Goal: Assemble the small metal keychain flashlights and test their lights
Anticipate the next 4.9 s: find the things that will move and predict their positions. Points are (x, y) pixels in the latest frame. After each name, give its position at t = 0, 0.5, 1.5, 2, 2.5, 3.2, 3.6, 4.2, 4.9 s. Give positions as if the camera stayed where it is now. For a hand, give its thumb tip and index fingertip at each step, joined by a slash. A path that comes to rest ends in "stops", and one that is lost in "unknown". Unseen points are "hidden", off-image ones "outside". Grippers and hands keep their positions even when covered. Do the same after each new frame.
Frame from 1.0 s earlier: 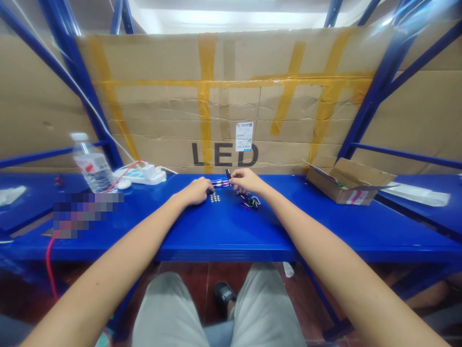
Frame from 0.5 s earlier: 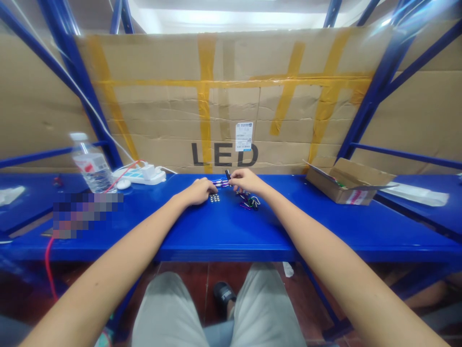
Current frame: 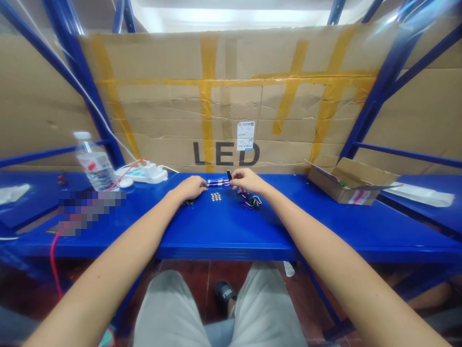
black metal keychain flashlight: (230, 175) (228, 187) (228, 192) (234, 179) (235, 178) (234, 176) (231, 178) (226, 191) (227, 189)
left hand: (205, 189)/(207, 189) (206, 192)/(208, 193) (208, 191)/(210, 192) (229, 179)/(230, 177) (229, 181)/(231, 180) (229, 181)/(231, 180) (219, 173)/(222, 173) (201, 194)/(204, 195) (215, 184)/(219, 182)
right hand: (230, 183)/(232, 183) (231, 193)/(232, 190) (231, 196)/(230, 194) (235, 184)/(233, 181) (234, 184)/(232, 181) (234, 180)/(233, 178) (234, 181)/(231, 178) (227, 195)/(229, 194) (231, 193)/(228, 192)

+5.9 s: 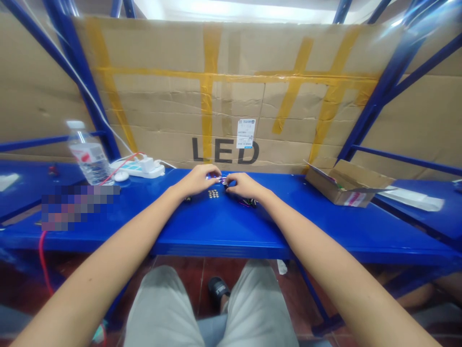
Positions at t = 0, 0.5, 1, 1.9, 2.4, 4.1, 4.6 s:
black metal keychain flashlight: (224, 184) (225, 184) (226, 188) (225, 189) (225, 188) hidden (241, 171)
left hand: (217, 179)/(221, 178) (195, 190)/(200, 191) (193, 188)/(198, 189) (210, 180)/(212, 181) (224, 185)/(227, 187) (239, 185)/(249, 188) (236, 188)/(237, 191)

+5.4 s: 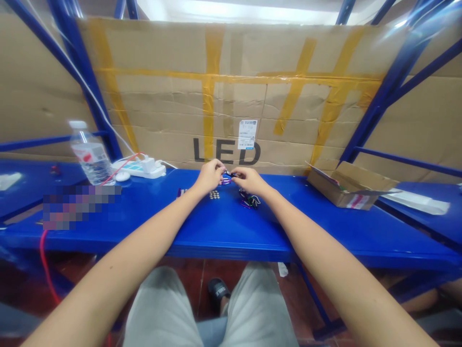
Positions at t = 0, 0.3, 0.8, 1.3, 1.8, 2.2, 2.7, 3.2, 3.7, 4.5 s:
black metal keychain flashlight: (234, 174) (234, 173) (233, 171) (233, 170) (236, 172) (234, 173) (234, 173) (232, 169) (221, 169) (218, 168)
left hand: (224, 168)/(225, 171) (226, 170)/(225, 172) (226, 169)/(227, 175) (229, 169)/(227, 171) (233, 168)/(230, 170) (230, 170)/(230, 171) (231, 171)/(231, 173) (232, 167)/(230, 168) (220, 162)/(222, 159) (218, 162)/(223, 161)
right hand: (234, 179)/(229, 177) (234, 176)/(230, 175) (235, 174)/(230, 173) (235, 170)/(235, 176) (231, 174)/(238, 173) (232, 173)/(237, 179) (232, 173)/(241, 178) (229, 173)/(230, 171) (251, 208)/(262, 207) (255, 196)/(258, 196)

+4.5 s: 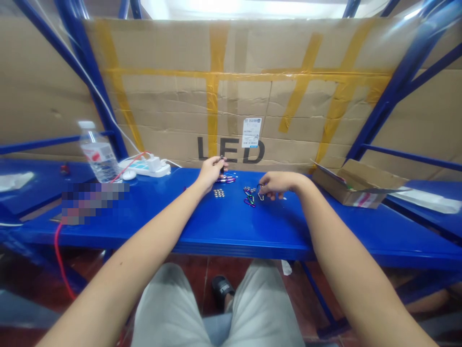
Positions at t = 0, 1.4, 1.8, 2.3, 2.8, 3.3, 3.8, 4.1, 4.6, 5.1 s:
black metal keychain flashlight: (222, 167) (231, 173) (231, 172) (229, 168) (231, 173) (230, 176) (229, 174) (230, 172) (232, 171) (230, 175)
metal keychain clip: (261, 195) hidden (237, 174) (237, 170) (237, 174) (238, 175) (239, 173) (238, 173) (240, 174) hidden
left hand: (223, 161)/(227, 160) (234, 175)/(228, 180) (236, 176)/(232, 181) (234, 171)/(229, 177) (237, 177)/(233, 182) (231, 180)/(234, 176) (229, 178)/(231, 177) (229, 176)/(230, 174) (231, 174)/(232, 169) (217, 150)/(229, 160)
right hand: (260, 195)/(263, 194) (238, 178)/(236, 179) (238, 176)/(239, 183) (236, 167)/(239, 171) (241, 174)/(239, 179) (242, 177)/(238, 181) (243, 172)/(239, 173) (236, 177)/(238, 174) (242, 180)/(237, 176) (232, 180)/(228, 177)

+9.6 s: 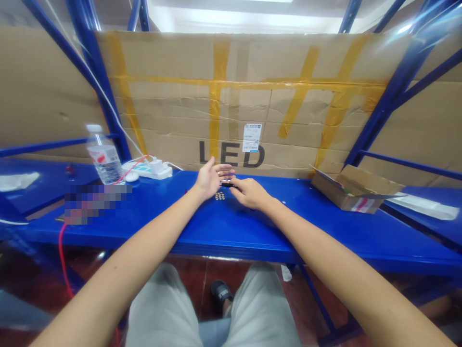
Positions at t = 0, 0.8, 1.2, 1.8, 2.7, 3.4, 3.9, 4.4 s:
left hand: (213, 155)/(230, 165) (213, 156)/(230, 165) (213, 156)/(230, 166) (212, 155)/(230, 166) (232, 183)/(232, 181) (217, 188)/(218, 187) (217, 187)/(216, 185) (223, 187)/(227, 179)
right hand: (231, 189)/(224, 185) (231, 189)/(223, 182) (232, 189)/(224, 182) (231, 189)/(224, 183) (236, 185)/(236, 183) (233, 187)/(231, 186) (234, 185)/(233, 187) (241, 183)/(236, 186)

